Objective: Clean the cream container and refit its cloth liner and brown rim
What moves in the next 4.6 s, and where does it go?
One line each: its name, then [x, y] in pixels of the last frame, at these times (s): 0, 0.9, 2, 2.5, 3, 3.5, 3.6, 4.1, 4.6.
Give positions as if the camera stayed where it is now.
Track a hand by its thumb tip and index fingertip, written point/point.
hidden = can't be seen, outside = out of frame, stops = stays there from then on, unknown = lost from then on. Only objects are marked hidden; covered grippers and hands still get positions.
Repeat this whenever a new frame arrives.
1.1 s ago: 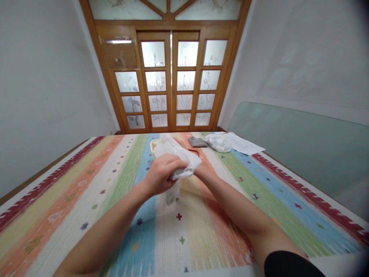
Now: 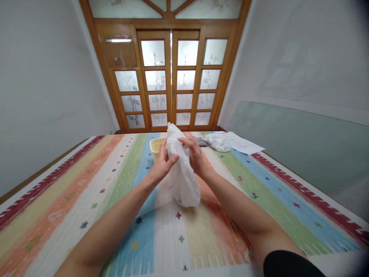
white plastic bag: [182, 168] [182, 157] [184, 181] [190, 161] [195, 155] [195, 155] [195, 154] [182, 161] [190, 150]
left hand: [178, 155]/[169, 137] [174, 165]/[174, 140] unknown
right hand: [181, 150]/[178, 140] [192, 139]/[183, 140] [183, 149]/[183, 145] [212, 124]/[209, 136] [222, 118]/[224, 131] [236, 113]/[234, 130] [237, 113]/[234, 130] [194, 133]/[194, 145] [220, 128]/[227, 129]

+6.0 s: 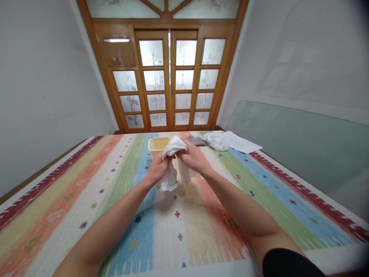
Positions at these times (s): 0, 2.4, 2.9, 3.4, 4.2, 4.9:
white plastic bag: [174, 148] [177, 147] [175, 153] [180, 150] [182, 163] [179, 170]
left hand: [172, 154]/[173, 159] [174, 161]/[175, 162] [176, 166]/[178, 159] [179, 171]/[178, 174] [180, 176]/[179, 179] [186, 176]/[183, 171]
right hand: [178, 152]/[175, 149] [179, 144]/[173, 144] [166, 168]/[165, 160] [172, 154]/[177, 158] [186, 150]/[184, 148] [175, 147]/[176, 151]

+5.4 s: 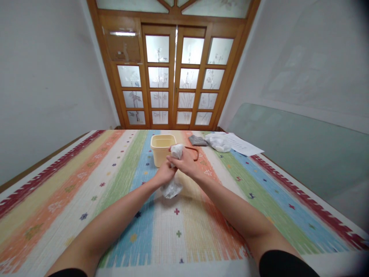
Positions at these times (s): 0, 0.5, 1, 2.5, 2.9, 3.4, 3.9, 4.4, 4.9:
white plastic bag: [175, 162] [179, 163] [178, 163] [183, 151] [181, 151] [180, 164] [182, 161] [183, 161] [184, 155]
left hand: [179, 165]/[181, 166] [179, 170]/[177, 173] [177, 168]/[179, 169] [177, 169]/[177, 172] [179, 169]/[176, 173] [179, 170]/[180, 164] [180, 167]/[178, 169] [180, 168]/[179, 169] [175, 166]/[178, 166]
right hand: [167, 157]/[171, 151] [181, 142]/[179, 151] [187, 138]/[185, 149] [175, 150]/[177, 156] [172, 152]/[177, 159] [183, 142]/[186, 153] [194, 135]/[190, 147] [192, 135]/[193, 148] [192, 136]/[189, 144]

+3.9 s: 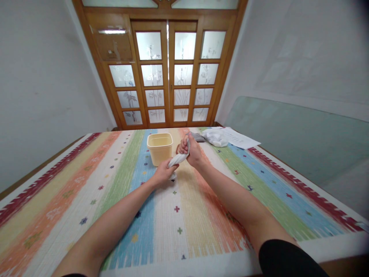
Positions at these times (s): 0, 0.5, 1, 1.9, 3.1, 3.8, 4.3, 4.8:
white plastic bag: [179, 158] [179, 159] [180, 153] [177, 159] [176, 161] [176, 159] [173, 140] [144, 144]
left hand: [178, 165]/[176, 167] [178, 165]/[177, 167] [173, 164]/[176, 164] [174, 167]/[175, 168] [176, 167]/[175, 170] [169, 167]/[173, 166] [161, 152]/[162, 149] unknown
right hand: [189, 132]/[186, 144] [188, 132]/[190, 145] [187, 133]/[185, 142] [180, 138]/[183, 148] [183, 136]/[186, 150] [188, 133]/[189, 145] [185, 152]/[187, 155] [187, 156]/[184, 155]

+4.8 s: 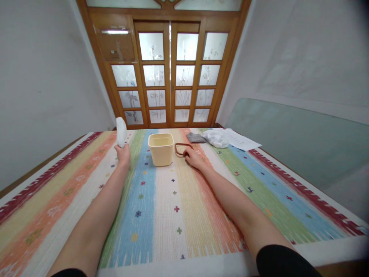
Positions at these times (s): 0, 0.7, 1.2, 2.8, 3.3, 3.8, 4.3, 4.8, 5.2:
white plastic bag: [145, 144] [122, 146] [124, 148] [124, 149] [124, 149] [124, 149] [120, 154] [112, 154] [110, 154]
brown square rim: [184, 150] [179, 138] [148, 167] [145, 170] [129, 144] [125, 147] [122, 150] [115, 152] [114, 152]
right hand: [188, 157]/[184, 156] [180, 152]/[176, 151] [158, 181]/[152, 182] [157, 177]/[155, 176] [158, 177]/[154, 173] [158, 178]/[155, 175] [159, 178]/[155, 176] [166, 166]/[165, 169] [187, 148]/[185, 151]

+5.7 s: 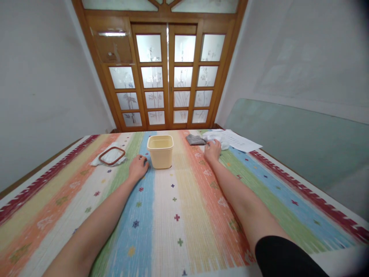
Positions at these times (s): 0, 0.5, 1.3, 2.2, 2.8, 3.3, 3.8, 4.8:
gray cleaning cloth: [195, 140] [195, 140] [194, 139] [194, 140] [187, 145] [189, 134] [161, 150] [132, 153]
crumpled white plastic bag: [217, 139] [217, 142] [216, 149] [216, 149] [216, 149] [216, 149] [216, 149] [222, 150]
left hand: [147, 162]/[147, 161] [149, 163]/[148, 161] [149, 164]/[149, 162] [149, 164]/[149, 161] [148, 162]/[150, 161] [142, 151]/[144, 149] [155, 147]/[155, 139] [132, 156]/[125, 149]
right hand: [209, 146]/[208, 144] [208, 149]/[209, 150] [188, 149]/[189, 147] [191, 148]/[190, 147] [187, 151]/[187, 148] [195, 129]/[194, 132] [174, 132]/[170, 136] [205, 145]/[207, 142]

